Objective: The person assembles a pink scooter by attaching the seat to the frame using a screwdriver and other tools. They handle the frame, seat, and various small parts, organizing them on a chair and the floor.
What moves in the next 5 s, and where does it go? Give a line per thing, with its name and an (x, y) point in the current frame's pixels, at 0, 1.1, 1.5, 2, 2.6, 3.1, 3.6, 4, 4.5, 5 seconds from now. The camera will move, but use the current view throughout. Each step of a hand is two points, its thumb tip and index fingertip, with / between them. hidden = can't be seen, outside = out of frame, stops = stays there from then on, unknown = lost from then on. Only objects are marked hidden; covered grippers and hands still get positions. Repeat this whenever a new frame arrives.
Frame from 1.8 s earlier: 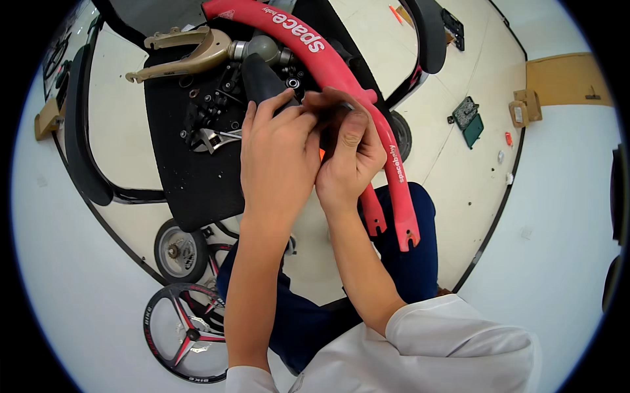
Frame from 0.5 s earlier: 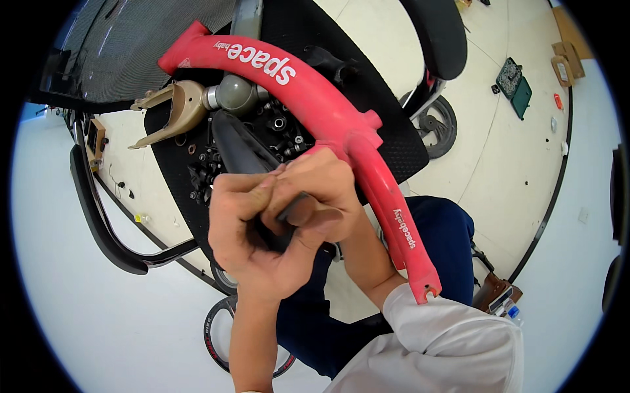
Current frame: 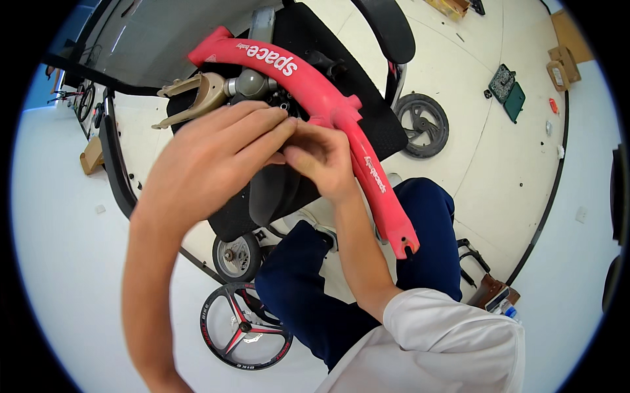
black hex key: hidden (275, 153) (277, 147) (280, 139) (289, 141) (279, 145) (288, 139) (278, 143) (266, 140) (288, 142)
left hand: (262, 161)/(287, 121) (268, 162)/(264, 153) (275, 140)/(256, 155) (261, 176)/(268, 158) (289, 128)/(285, 100) (282, 151)/(266, 149) (275, 123)/(259, 110) (291, 156)/(283, 143) (256, 116)/(247, 128) (278, 141)/(273, 116)
right hand: (283, 149)/(276, 135) (283, 158)/(282, 145) (268, 163)/(278, 140) (278, 144)/(277, 133) (275, 152)/(275, 138) (277, 152)/(282, 144) (280, 150)/(280, 140) (280, 146)/(279, 134) (275, 148)/(278, 135) (285, 151)/(284, 139)

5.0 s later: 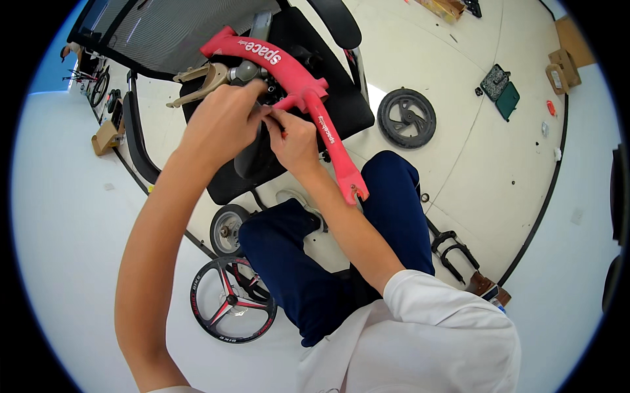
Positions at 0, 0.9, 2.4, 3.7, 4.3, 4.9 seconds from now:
black hex key: (267, 110) hidden hidden hidden (251, 100) (253, 111)
left hand: (257, 107)/(254, 89) (248, 79)/(242, 81) (253, 94)/(240, 94) (259, 107)/(266, 85) (262, 101)/(250, 96) (250, 100)/(256, 81)
right hand: (266, 119)/(266, 111) (266, 103)/(270, 94) (266, 105)/(261, 94) (270, 101)/(264, 96) (274, 104)/(274, 93) (276, 106)/(271, 95)

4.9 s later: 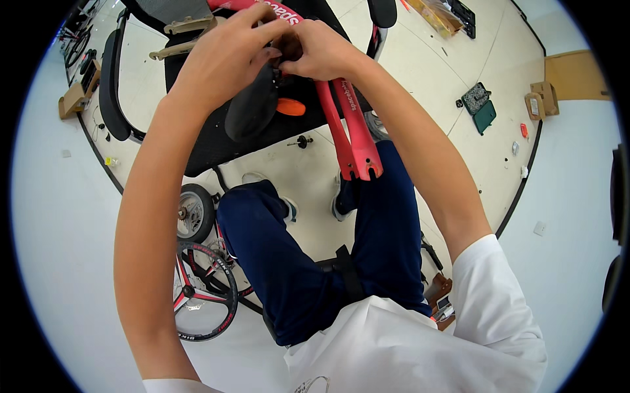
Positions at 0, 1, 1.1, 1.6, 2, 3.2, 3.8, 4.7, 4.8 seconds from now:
pink bike frame: (307, 29) (307, 29) (307, 29) (307, 29) (307, 29) (306, 36) (304, 36) (318, 81) (316, 80)
black saddle with seat post: (253, 100) (253, 100) (253, 100) (253, 100) (253, 100) (253, 68) (243, 79) (252, 81) (252, 82)
black hex key: (274, 57) (223, 26) (186, 49) (177, 152) (196, 139) stops
left hand: (269, 47)/(284, 27) (204, 10)/(204, 32) (164, 46)/(175, 60) (164, 166)/(174, 168) (188, 143)/(164, 149) (238, 100)/(225, 83) (270, 79)/(277, 77) (270, 88)/(272, 81) (265, 87)/(268, 80)
right hand: (285, 67)/(281, 55) (280, 58)/(279, 45) (270, 56)/(266, 44) (215, 117)/(210, 115) (289, 51)/(285, 44) (268, 79)/(276, 66) (274, 73)/(277, 66) (283, 72)/(273, 52) (283, 70)/(269, 46)

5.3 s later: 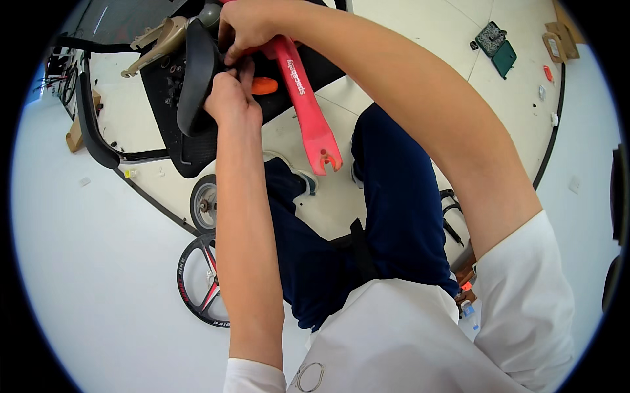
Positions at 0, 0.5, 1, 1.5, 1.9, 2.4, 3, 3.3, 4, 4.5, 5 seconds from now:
pink bike frame: (280, 44) (267, 8) (263, 9) (269, 14) (272, 18) (266, 24) (270, 22) (247, 4) hidden hidden hidden
black saddle with seat post: (199, 77) (199, 70) (188, 75) (188, 63) (190, 55) (185, 69) (176, 97) (130, 170) hidden hidden (604, 126)
left hand: (234, 71)/(229, 58) (234, 63)/(238, 60) (230, 65)/(234, 63) (208, 95)/(190, 77) (207, 85)/(193, 72) (208, 106)/(188, 85) (215, 102)/(224, 97) (227, 168)/(220, 125) (456, 139)/(437, 124) (529, 54)/(495, 42) outside
right hand: (229, 60)/(223, 44) (245, 55)/(230, 45) (249, 57)/(235, 47) (260, 59)/(241, 53) (265, 59)/(254, 54) (259, 67)/(247, 61) (263, 47)/(284, 38) (241, 45)/(265, 12) unknown

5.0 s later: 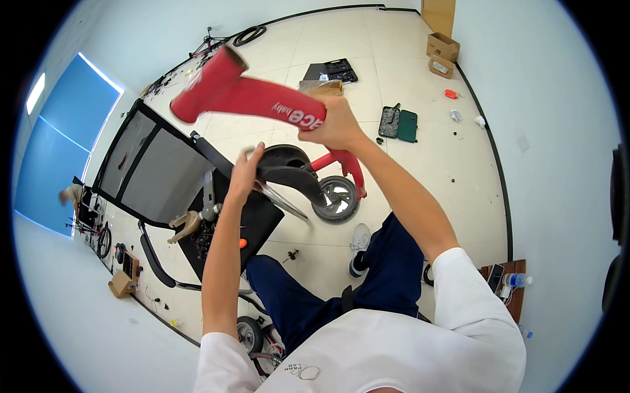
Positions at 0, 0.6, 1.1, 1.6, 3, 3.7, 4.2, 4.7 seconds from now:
pink bike frame: (315, 116) (314, 73) (317, 91) (287, 104) (299, 173) (299, 166) (273, 158) (297, 155)
black saddle with seat post: (287, 171) (282, 154) (288, 182) (290, 218) (226, 169) (236, 186) (234, 174) (236, 181)
left hand: (266, 151)/(265, 166) (269, 157)/(284, 161) (267, 158)/(265, 155) (308, 196)/(303, 196) (240, 175)/(252, 174) (264, 223)/(251, 189) (251, 172)/(259, 176) (251, 193)/(260, 189)
right hand: (300, 133)/(304, 114) (289, 89)/(299, 67) (289, 107)/(299, 83) (271, 128)/(272, 94) (304, 214)/(291, 216) (294, 141)/(284, 148) (292, 175)/(282, 154) (278, 188)/(265, 169)

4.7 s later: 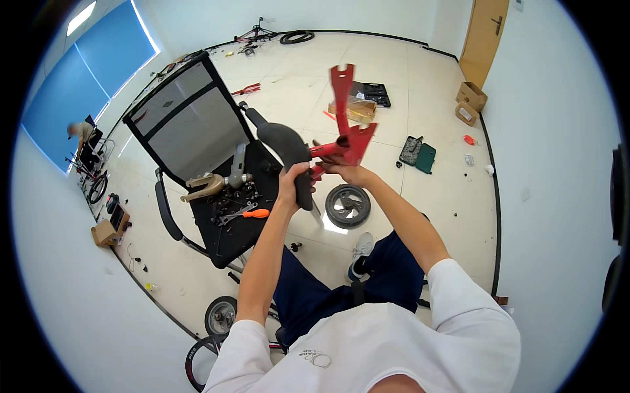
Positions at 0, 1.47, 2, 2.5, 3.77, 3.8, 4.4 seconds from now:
pink bike frame: (346, 147) (353, 149) (360, 156) (375, 153) (419, 159) (417, 160) (431, 196)
black saddle with seat post: (289, 152) (297, 127) (302, 132) (297, 170) (363, 147) (362, 146) (345, 170)
left hand: (302, 166)/(307, 167) (311, 134)/(314, 144) (316, 150)/(315, 142) (284, 152)/(315, 159) (368, 156)/(369, 159) (368, 156)/(369, 159) (352, 178)/(350, 183)
right hand: (322, 170)/(313, 152) (357, 172)/(344, 159) (356, 158)/(359, 150) (363, 155)/(368, 144) (408, 160)/(414, 150) (409, 160)/(415, 150) (423, 195)/(426, 194)

